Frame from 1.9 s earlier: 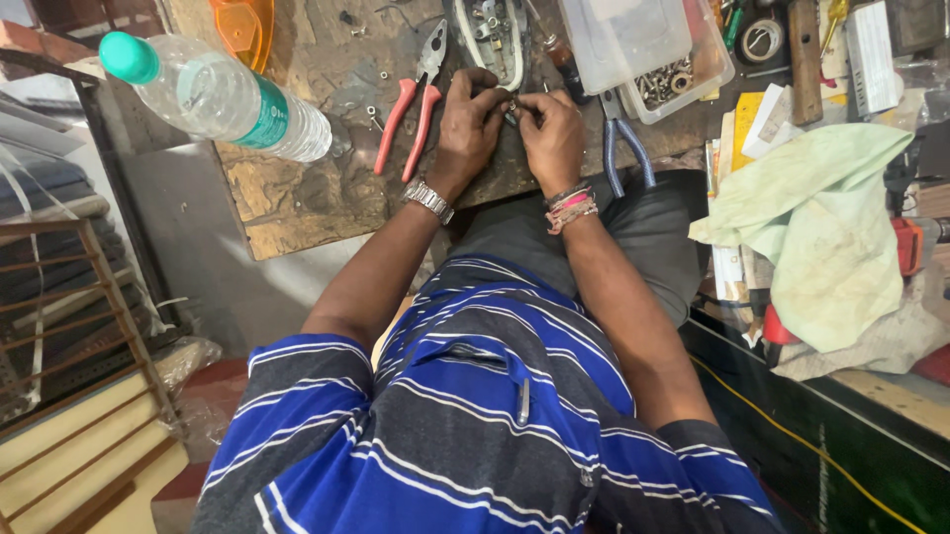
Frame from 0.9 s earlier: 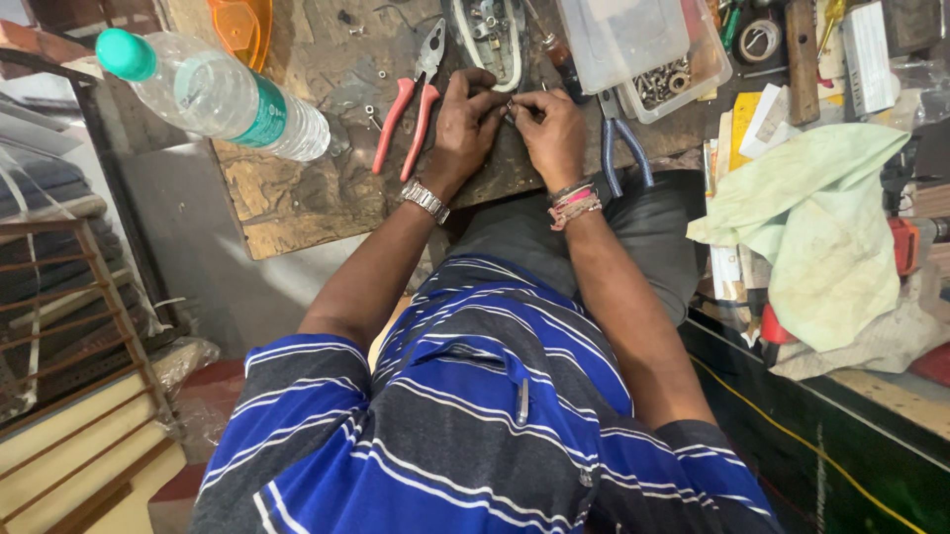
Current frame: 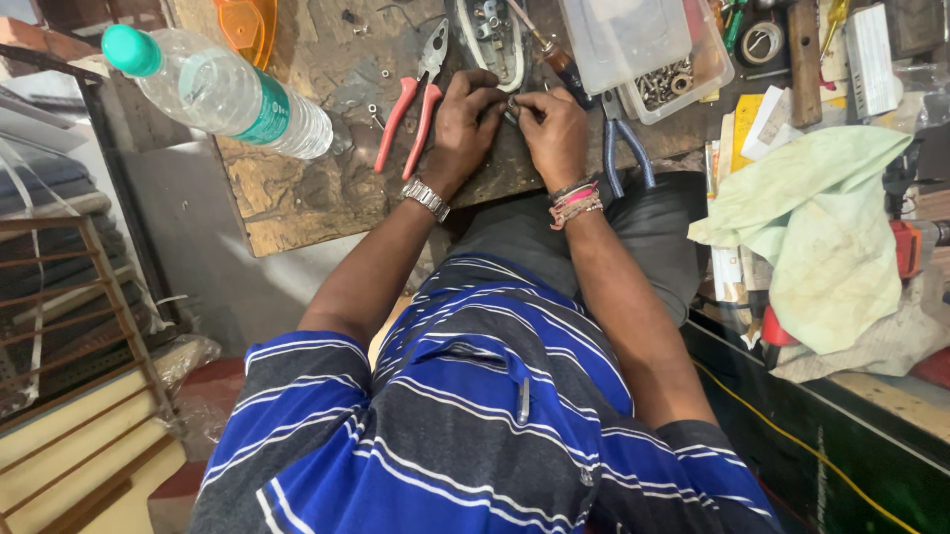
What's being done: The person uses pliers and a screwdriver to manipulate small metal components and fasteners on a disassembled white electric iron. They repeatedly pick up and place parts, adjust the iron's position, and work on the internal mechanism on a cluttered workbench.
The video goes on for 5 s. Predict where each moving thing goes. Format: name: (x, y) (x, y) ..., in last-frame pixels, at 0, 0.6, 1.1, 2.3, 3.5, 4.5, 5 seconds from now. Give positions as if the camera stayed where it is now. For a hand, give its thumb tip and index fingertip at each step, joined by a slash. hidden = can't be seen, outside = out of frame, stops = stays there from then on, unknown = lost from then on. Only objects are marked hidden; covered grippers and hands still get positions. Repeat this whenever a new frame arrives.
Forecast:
red-handled pliers: (419, 90) (419, 90) (419, 90) (419, 90) (527, 55) (548, 66) (555, 62)
right hand: (520, 108)/(520, 96) (519, 108)/(520, 98) (517, 108)/(520, 98) (518, 111)/(518, 98) (536, 5)/(517, 5) (552, 74)/outside (565, 70)/outside

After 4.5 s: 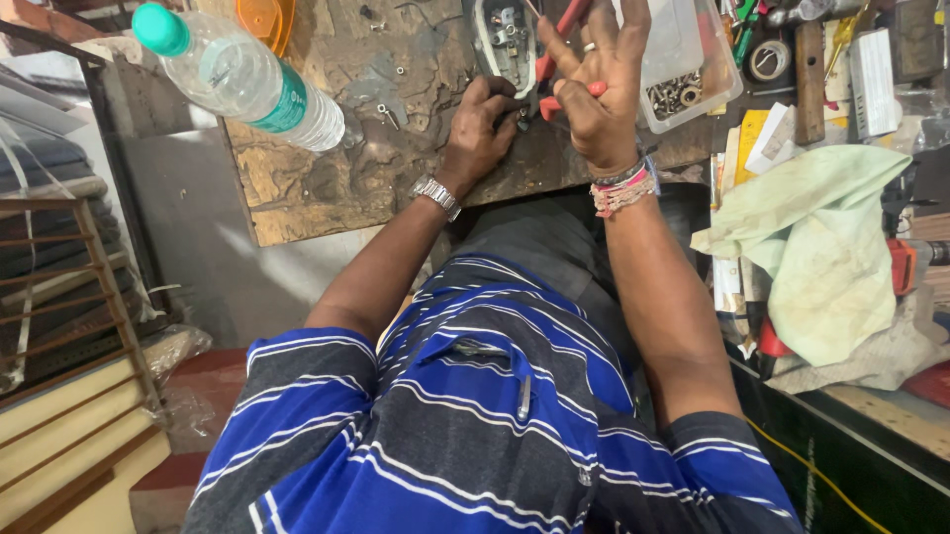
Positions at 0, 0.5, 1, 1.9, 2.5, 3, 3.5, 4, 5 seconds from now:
right hand: (564, 79)/outside (576, 76)/outside (565, 74)/outside (566, 80)/outside (555, 52)/outside (588, 54)/outside (591, 73)/outside (569, 77)/outside (547, 70)/(571, 2)

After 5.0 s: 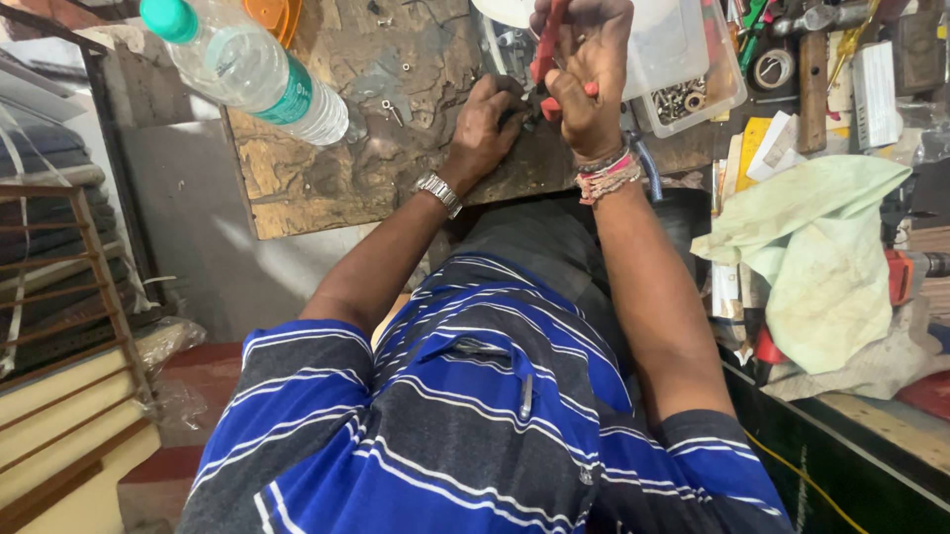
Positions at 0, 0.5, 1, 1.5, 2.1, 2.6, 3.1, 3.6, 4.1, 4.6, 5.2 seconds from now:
red-handled pliers: (551, 71) (546, 71) (548, 71) (602, 98) (626, 149) (618, 156) (649, 168) (816, 79) (760, 86) (754, 103) (754, 103)
dark-handled screwdriver: (541, 81) (541, 81) (541, 81) (541, 81) (541, 81) (541, 81) (541, 81) (541, 81) (541, 81) (527, 122) (603, 144)
metal iron soleplate with heating element: (511, 53) (503, 55) (511, 55) (524, 86) (530, 92) (543, 90) stops
left hand: (522, 117)/(518, 105) (522, 118)/(521, 108) (519, 117)/(514, 99) (517, 114)/(513, 103) (525, 133)/(515, 95) (526, 125)/(527, 113) (525, 130)/(528, 107) (479, 103)/(472, 67) (467, 69)/(469, 62) (438, 100)/(455, 75) (477, 121)/(487, 94)
right hand: (553, 70)/(580, 2) (547, 63)/(567, 38) (549, 72)/(544, 47) (632, 92)/(643, 43) (668, 137)/(702, 88) (647, 147)/(669, 111) (706, 152)/(710, 144) (868, 78)/(905, 82) (798, 122)/(882, 94) (548, 174)/(553, 138) (587, 197)/(593, 177)

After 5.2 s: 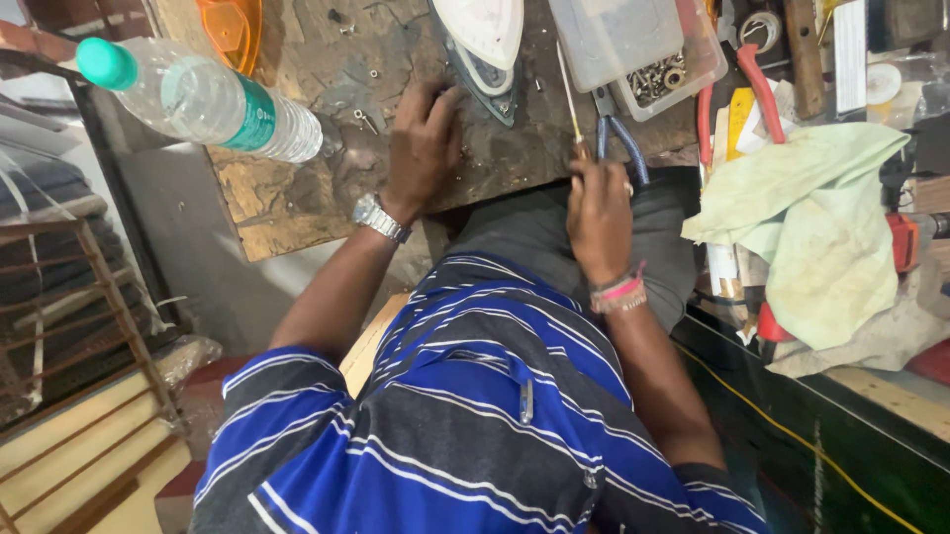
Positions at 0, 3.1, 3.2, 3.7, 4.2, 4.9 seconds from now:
dark-handled screwdriver: (576, 131) (567, 66) stops
white iron cover: (479, 19) (480, 50) (480, 49) (476, 39) (473, 32) (474, 40)
left hand: (455, 117)/(461, 90) (442, 3)/outside (444, 31)/outside (493, 95)/(526, 70) (472, 100)/(498, 55) (475, 107)/(494, 85)
right hand: (571, 183)/(574, 162) (502, 128)/(529, 75) (502, 128)/(528, 78) (506, 122)/(533, 86) (508, 121)/(515, 113) (509, 117)/(517, 115)

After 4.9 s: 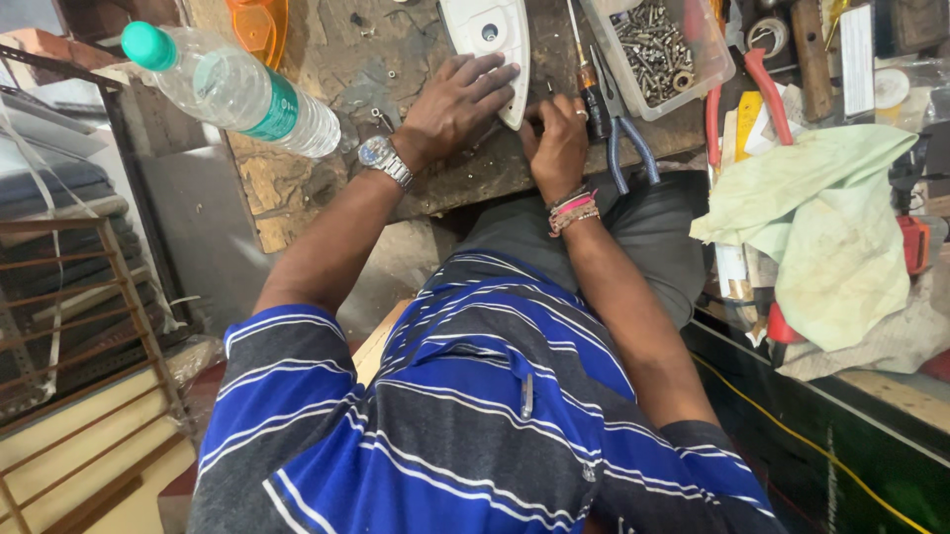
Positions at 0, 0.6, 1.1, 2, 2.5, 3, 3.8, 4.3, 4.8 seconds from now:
blue-handled needle-nose pliers: (622, 120) (622, 120) (622, 120) (622, 120) (618, 125) (619, 91) (630, 77) stops
left hand: (489, 112)/(508, 90) (485, 107)/(507, 89) (486, 109)/(507, 90) (480, 121)/(493, 84) (477, 147)/(479, 105) (474, 136)/(474, 94) (499, 115)/(481, 63) (480, 91)/(463, 82) (487, 89)/(485, 87)
right hand: (522, 122)/(531, 119) (522, 122)/(529, 119) (520, 123)/(530, 120) (524, 135)/(531, 123) (591, 181)/(595, 157) (609, 142)/(606, 122) (529, 124)/(532, 108) (517, 110)/(521, 100) (508, 112)/(518, 99)

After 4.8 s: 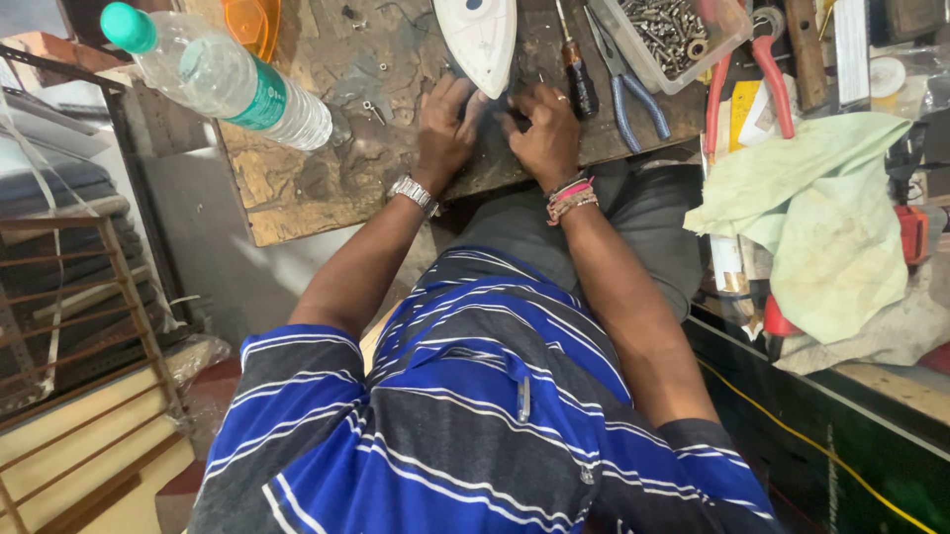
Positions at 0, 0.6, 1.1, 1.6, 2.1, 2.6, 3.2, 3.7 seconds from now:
left hand: (481, 93)/(480, 92) (489, 107)/(488, 97) (490, 112)/(488, 94) (497, 115)/(497, 100) (501, 111)/(507, 95) (499, 109)/(501, 95) (503, 111)/(490, 99) (468, 48)/(458, 28)
right hand: (503, 116)/(513, 103) (509, 112)/(515, 103) (524, 103)/(519, 80) (525, 106)/(518, 71) (525, 108)/(519, 71) (518, 90)/(515, 89) (519, 85)/(519, 100) (514, 87)/(511, 65)

